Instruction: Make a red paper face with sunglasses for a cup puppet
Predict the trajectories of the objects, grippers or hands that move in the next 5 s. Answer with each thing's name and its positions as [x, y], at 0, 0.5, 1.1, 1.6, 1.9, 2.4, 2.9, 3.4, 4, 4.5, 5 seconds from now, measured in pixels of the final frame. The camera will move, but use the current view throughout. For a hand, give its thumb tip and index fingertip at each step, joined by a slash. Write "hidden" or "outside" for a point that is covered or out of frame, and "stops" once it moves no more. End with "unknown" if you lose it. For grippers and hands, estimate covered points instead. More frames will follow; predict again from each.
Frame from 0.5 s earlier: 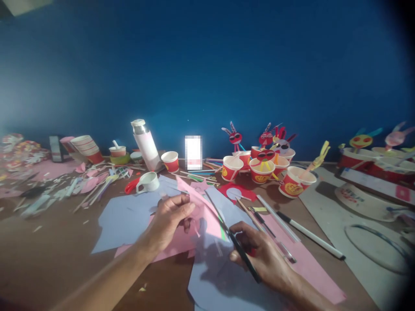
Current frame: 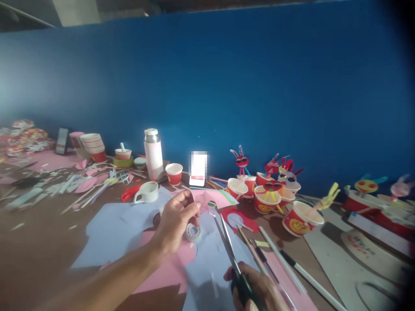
pink paper sheet with green stripe: [211, 200] [207, 194] [224, 215] [221, 214] [218, 209] [218, 209] [219, 213] [219, 216] stops
left hand: [202, 203]/[198, 204] [211, 217]/[210, 208] [220, 232]/[216, 230] [217, 235]/[216, 225] [217, 233]/[216, 225] [217, 233]/[218, 226] [215, 234]/[215, 229] [212, 237]/[207, 233] [213, 233]/[202, 227] [213, 233]/[203, 228] [213, 235]/[206, 236]

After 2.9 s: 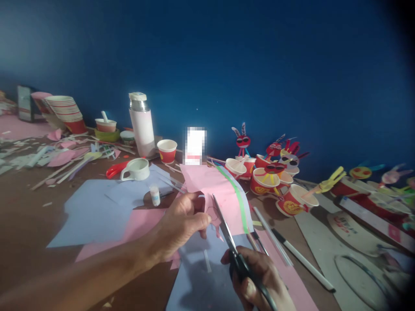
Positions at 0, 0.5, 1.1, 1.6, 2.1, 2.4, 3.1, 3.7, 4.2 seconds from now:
black-handled scissors: [234, 252] [234, 254] [233, 254] [232, 255] [231, 256] [230, 258] [230, 263] [237, 250] [232, 253]
pink paper sheet with green stripe: [219, 195] [219, 199] [219, 199] [218, 200] [216, 200] [214, 200] [212, 205] [221, 211] [205, 190]
small pink paper circle: [213, 213] [211, 215] [210, 215] [209, 215] [208, 216] [205, 218] [202, 223] [213, 213] [211, 213]
left hand: [212, 219]/[213, 213] [209, 221]/[203, 216] [211, 218]/[198, 210] [211, 218]/[199, 211] [210, 219]/[202, 220] [209, 224]/[201, 226] [204, 227]/[196, 229] [217, 211]/[210, 213] [213, 208]/[208, 202]
right hand: [240, 282]/[224, 269] [240, 288]/[221, 269] [240, 288]/[221, 269] [237, 287]/[222, 268] [232, 295]/[220, 270] [233, 298]/[220, 274] [237, 302]/[220, 278] [240, 279]/[224, 264] [233, 280]/[218, 266]

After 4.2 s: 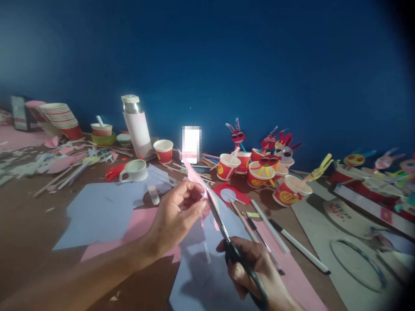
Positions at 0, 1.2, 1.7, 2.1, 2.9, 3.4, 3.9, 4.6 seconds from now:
black-handled scissors: [228, 243] [227, 244] [228, 247] [229, 250] [228, 253] [227, 255] [226, 254] [232, 243]
pink paper sheet with green stripe: [200, 185] [216, 196] [218, 193] [221, 195] [219, 202] [218, 205] [211, 210] [217, 209]
small pink paper circle: [206, 206] [204, 207] [202, 209] [203, 212] [198, 217] [196, 218] [195, 216] [209, 206]
left hand: [207, 201]/[203, 197] [206, 203]/[208, 188] [201, 206]/[207, 189] [201, 210]/[212, 192] [198, 214]/[211, 196] [195, 215]/[210, 199] [195, 215]/[212, 199] [216, 205]/[208, 215]
right hand: [229, 266]/[216, 256] [223, 267]/[215, 256] [231, 282]/[218, 263] [236, 287]/[218, 265] [233, 288]/[217, 266] [230, 289]/[216, 271] [230, 287]/[216, 272] [233, 269]/[218, 256]

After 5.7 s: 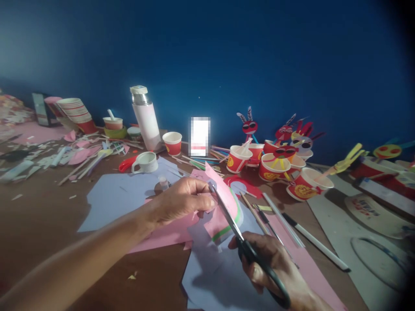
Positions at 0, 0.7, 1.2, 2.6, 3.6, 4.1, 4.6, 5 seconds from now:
pink paper sheet with green stripe: [219, 203] [221, 202] [211, 197] [203, 186] [214, 192] stops
right hand: [244, 273]/[230, 254] [241, 267]/[230, 250] [241, 270]/[230, 251] [237, 264]/[231, 252] [237, 274]/[230, 251] [239, 279]/[230, 256] [242, 276]/[230, 252] [240, 275]/[229, 254]

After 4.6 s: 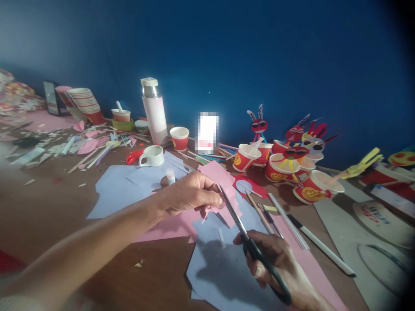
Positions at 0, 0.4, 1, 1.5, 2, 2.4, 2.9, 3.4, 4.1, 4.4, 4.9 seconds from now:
small pink paper circle: [221, 199] [221, 198] [225, 193] [223, 189] [224, 193] [224, 194] [224, 194] [224, 193] [227, 191] [224, 192] [222, 192]
left hand: [223, 203]/[224, 209] [224, 202]/[224, 208] [228, 196]/[227, 197] [227, 193]/[222, 197] [227, 196]/[227, 200] [226, 198]/[226, 201] [226, 197]/[225, 203] [227, 197]/[227, 201] [232, 194]/[226, 197] [227, 196]/[224, 200] [227, 198]/[222, 200]
right hand: [249, 271]/[235, 248] [248, 271]/[234, 249] [249, 264]/[237, 245] [246, 262]/[236, 245] [247, 262]/[237, 246] [248, 263]/[236, 245] [250, 260]/[236, 246] [249, 259]/[238, 244] [249, 257]/[239, 244] [245, 260]/[236, 245] [248, 264]/[235, 246]

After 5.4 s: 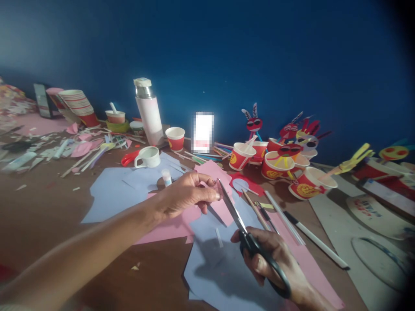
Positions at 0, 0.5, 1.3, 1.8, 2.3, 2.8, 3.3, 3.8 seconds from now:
right hand: [247, 259]/[231, 245] [246, 260]/[232, 246] [241, 262]/[230, 246] [239, 262]/[231, 249] [244, 248]/[233, 239] [243, 256]/[230, 243] [243, 261]/[231, 247] [240, 259]/[231, 245]

